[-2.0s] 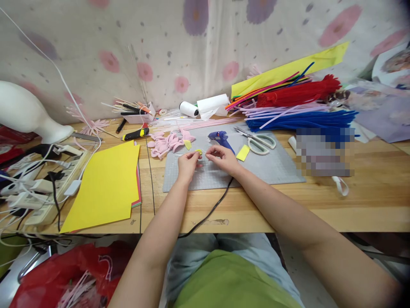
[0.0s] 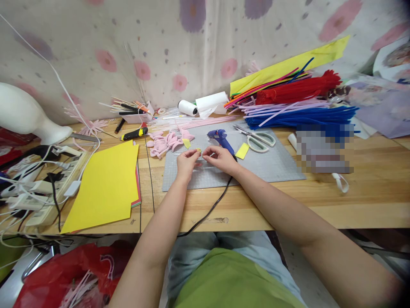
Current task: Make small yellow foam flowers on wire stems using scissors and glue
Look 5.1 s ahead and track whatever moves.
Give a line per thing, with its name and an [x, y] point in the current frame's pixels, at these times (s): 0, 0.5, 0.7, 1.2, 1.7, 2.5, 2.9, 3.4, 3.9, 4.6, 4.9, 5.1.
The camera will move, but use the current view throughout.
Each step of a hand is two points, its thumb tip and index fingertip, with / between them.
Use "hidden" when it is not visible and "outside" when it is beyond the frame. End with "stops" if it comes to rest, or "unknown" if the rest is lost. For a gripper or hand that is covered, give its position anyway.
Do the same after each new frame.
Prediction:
right hand: [203, 157]/[203, 158] [203, 158]/[203, 158] [203, 157]/[202, 157] [203, 156]/[206, 152] stops

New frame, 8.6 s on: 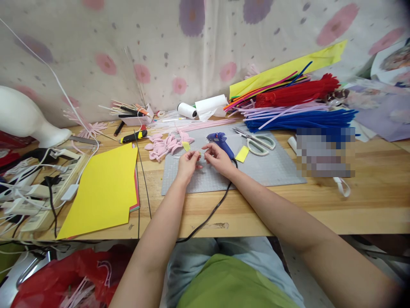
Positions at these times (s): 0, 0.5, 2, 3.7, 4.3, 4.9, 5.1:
right hand: [205, 154]/[202, 150] [205, 154]/[203, 149] [206, 155]/[205, 149] [207, 155]/[205, 151] [208, 154]/[207, 148] [205, 156]/[204, 153] [200, 159]/[203, 161]

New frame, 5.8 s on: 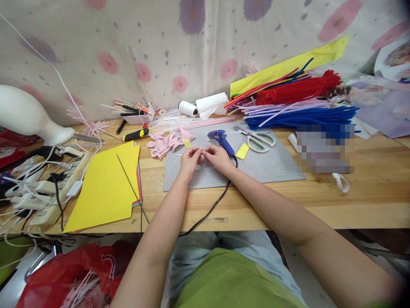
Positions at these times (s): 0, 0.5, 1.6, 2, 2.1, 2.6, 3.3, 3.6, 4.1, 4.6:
white-handled scissors: [256, 139] [256, 139] [256, 139] [256, 139] [256, 139] [253, 137] [254, 156] [224, 149] [227, 152] [228, 152]
left hand: [202, 149]/[201, 150] [200, 149]/[201, 151] [197, 142]/[196, 145] [202, 140]/[203, 143] [202, 142]/[203, 144] [202, 143]/[201, 147] [200, 143]/[199, 148] [201, 143]/[201, 148] stops
right hand: [202, 152]/[203, 156] [203, 153]/[204, 156] [216, 146]/[219, 142] [217, 137]/[220, 135] [218, 138]/[222, 133] [257, 145]/[263, 139] [261, 165]/[253, 161] [222, 153]/[228, 150] [225, 158]/[230, 152] [226, 157]/[230, 151]

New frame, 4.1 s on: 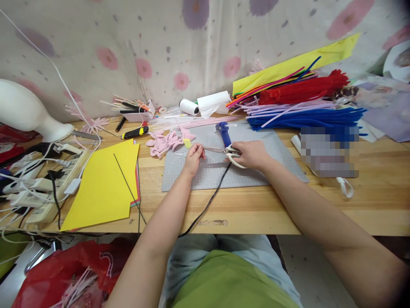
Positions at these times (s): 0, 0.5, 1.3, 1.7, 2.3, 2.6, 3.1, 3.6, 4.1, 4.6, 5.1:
white-handled scissors: [228, 153] [229, 153] [228, 153] [230, 150] [230, 150] [231, 149] [230, 150] [240, 143] [258, 126] [249, 137] [253, 138]
left hand: [204, 144]/[203, 148] [204, 144]/[204, 149] [203, 144]/[202, 150] [203, 143]/[202, 152] [203, 143]/[201, 153] [204, 144]/[202, 152] [202, 144]/[199, 153] [206, 145]/[202, 153] [200, 145]/[199, 149] [195, 144]/[195, 147] [200, 145]/[199, 148]
right hand: [226, 158]/[231, 152] [226, 158]/[231, 151] [225, 157]/[231, 154] [227, 154]/[235, 153] [227, 153]/[235, 152] [227, 153]/[235, 152] [227, 154]/[235, 153] [235, 146]/[246, 148] [252, 138]/[261, 133] [253, 138]/[255, 135] [248, 137]/[245, 134]

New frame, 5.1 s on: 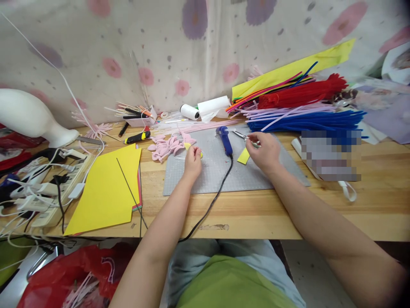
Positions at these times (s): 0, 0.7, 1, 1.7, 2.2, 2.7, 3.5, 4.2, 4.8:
left hand: [201, 149]/[200, 152] [204, 148]/[204, 151] [208, 148]/[208, 150] [195, 140]/[199, 137] [204, 156]/[211, 151] [202, 155]/[210, 150] [202, 153]/[209, 150] [185, 146]/[184, 151] [187, 152]/[184, 152]
right hand: [249, 140]/[245, 138] [209, 157]/[211, 160] [213, 160]/[215, 162] [220, 154]/[220, 154] [215, 163]/[212, 159] [216, 162]/[214, 158] [219, 156]/[215, 155] [228, 148]/[224, 146] [234, 143]/[234, 140]

